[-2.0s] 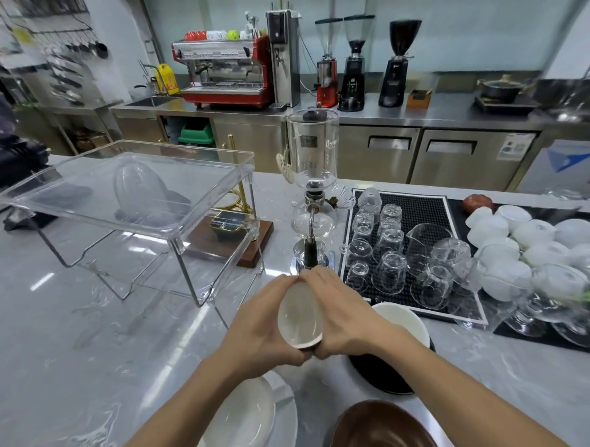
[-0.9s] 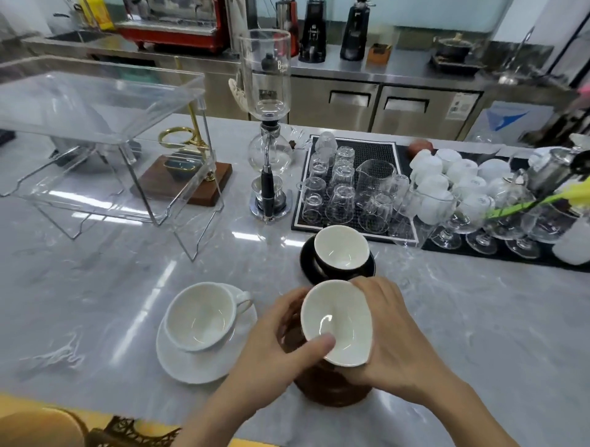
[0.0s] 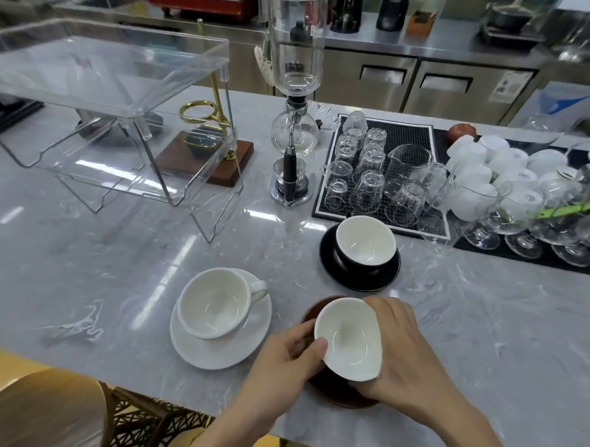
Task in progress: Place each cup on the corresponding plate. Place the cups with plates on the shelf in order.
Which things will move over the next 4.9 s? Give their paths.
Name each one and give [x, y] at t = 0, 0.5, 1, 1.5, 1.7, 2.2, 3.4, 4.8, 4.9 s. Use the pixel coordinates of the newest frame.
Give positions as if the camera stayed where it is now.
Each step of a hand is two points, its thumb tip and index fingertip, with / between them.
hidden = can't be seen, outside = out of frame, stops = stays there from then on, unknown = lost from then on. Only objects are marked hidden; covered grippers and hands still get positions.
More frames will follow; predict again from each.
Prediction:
brown cup with white inside: [348, 340] [350, 342] [351, 342] [356, 341] [356, 342] [355, 341] [354, 325] [255, 243] [252, 228]
brown saucer: [343, 359] [343, 359] [343, 359] [343, 359] [343, 359] [348, 353] [350, 295] [228, 195] [222, 175]
left hand: [326, 341]/[334, 320] [325, 343]/[333, 320] [327, 344]/[322, 324] [322, 351]/[299, 314] [324, 351]/[298, 309] [329, 345]/[307, 312] [323, 345]/[310, 288] [209, 274]/[193, 191] [203, 260]/[190, 173]
right hand: [342, 368]/[349, 320] [343, 378]/[349, 319] [345, 389]/[350, 310] [377, 351]/[402, 303] [379, 350]/[401, 310] [377, 349]/[392, 320] [380, 347]/[393, 301] [287, 274]/[320, 208] [283, 264]/[321, 194]

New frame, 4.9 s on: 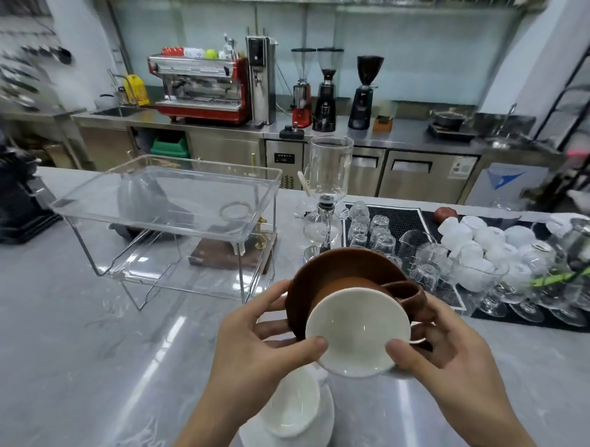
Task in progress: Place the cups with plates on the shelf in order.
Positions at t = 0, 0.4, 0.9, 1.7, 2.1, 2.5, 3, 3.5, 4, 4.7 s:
brown cup with white inside: [358, 327] [374, 273] [307, 177] [215, 130] [221, 155] [224, 167] [226, 167] [226, 167] [217, 165] [217, 165]
brown saucer: [347, 292] [360, 235] [293, 157] [215, 156] [222, 176] [225, 187] [228, 188] [228, 188] [216, 186] [216, 186]
left hand: [325, 358]/[307, 287] [336, 303]/[321, 225] [271, 205]/[252, 132] [185, 129]/[185, 139] [196, 149]/[191, 164] [200, 159]/[190, 176] [204, 159]/[194, 176] [204, 155]/[196, 177] [188, 146]/[182, 169] [252, 162]/[250, 140]
right hand: [390, 356]/[398, 294] [412, 306]/[419, 242] [344, 191]/[357, 140] [232, 129]/[247, 128] [236, 151]/[251, 156] [243, 169]/[252, 169] [247, 169]/[255, 166] [247, 165]/[255, 162] [257, 143]/[271, 148] [276, 155]/[300, 128]

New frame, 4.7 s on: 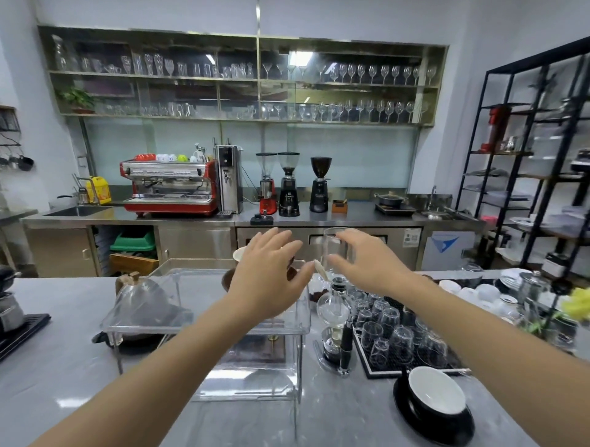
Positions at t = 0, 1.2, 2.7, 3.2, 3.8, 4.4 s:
black cup with white inside: [436, 394] [436, 394] [438, 397] [447, 388] [463, 323] [407, 267]
black saucer: [433, 412] [433, 412] [430, 427] [434, 413] [429, 332] [368, 271]
left hand: [314, 262]/[301, 243] [433, 375]/[414, 346] [424, 403]/[411, 410] [427, 397]/[412, 393] [444, 334]/[422, 315] [377, 286]/[360, 255]
right hand: [327, 253]/[335, 230] [452, 369]/[452, 335] [456, 403]/[458, 412] [468, 396]/[464, 393] [489, 335]/[465, 316] [434, 278]/[413, 252]

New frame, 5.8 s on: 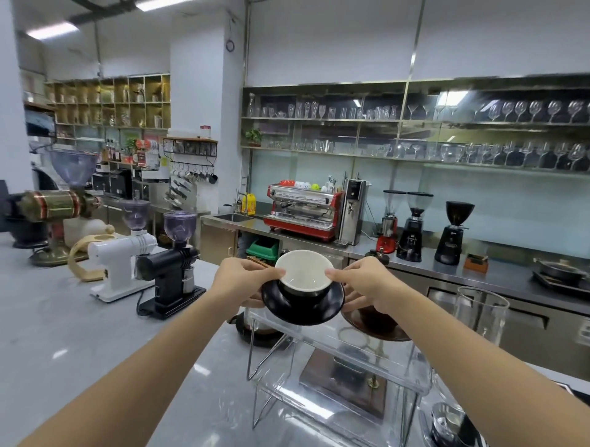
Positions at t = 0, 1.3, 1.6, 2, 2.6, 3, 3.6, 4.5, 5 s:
black cup with white inside: [304, 277] [299, 293] stops
black saucer: [302, 299] [297, 309] [297, 311] stops
left hand: [284, 274]/[273, 276] [280, 280]/[264, 288] [282, 278]/[262, 295] [285, 276]/[263, 295] [316, 286]/[312, 264] [351, 314]/[348, 278] [395, 405]/[390, 354] outside outside
right hand: [323, 275]/[333, 283] [317, 286]/[328, 297] [321, 287]/[327, 302] [327, 284]/[333, 301] [337, 283]/[340, 277] [356, 310]/[370, 269] [416, 403]/[439, 344] outside outside

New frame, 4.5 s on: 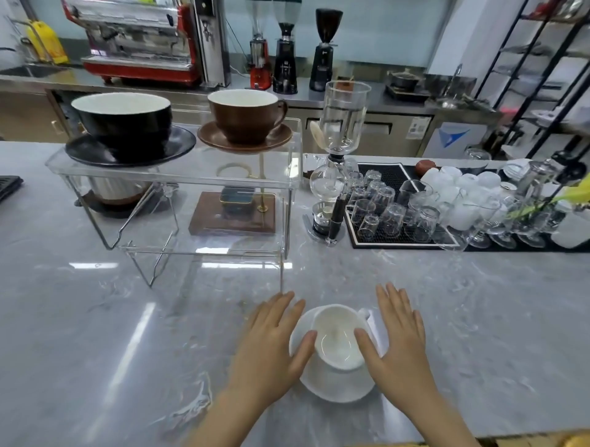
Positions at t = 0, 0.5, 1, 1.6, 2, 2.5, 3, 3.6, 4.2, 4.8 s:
white cup: [340, 337] [340, 337] [340, 337] [340, 338] [339, 340] [311, 324] [257, 300] [199, 254] [187, 209] [200, 195]
white saucer: [336, 359] [336, 359] [336, 359] [333, 353] [331, 357] [300, 337] [233, 313] [172, 267] [174, 220] [188, 204]
left hand: [311, 332]/[299, 305] [309, 337]/[286, 325] [314, 335]/[295, 334] [315, 333]/[301, 344] [316, 342]/[294, 348] [285, 329]/[265, 332] [227, 310]/[209, 315] [166, 264]/[165, 272] [165, 201]/[164, 223] [180, 186]/[168, 212]
right hand: [357, 326]/[380, 284] [372, 341]/[378, 315] [367, 337]/[365, 316] [362, 338]/[365, 348] [357, 341]/[366, 353] [334, 325]/[342, 324] [283, 299]/[294, 293] [232, 253]/[246, 251] [216, 200]/[227, 212] [227, 181]/[230, 197]

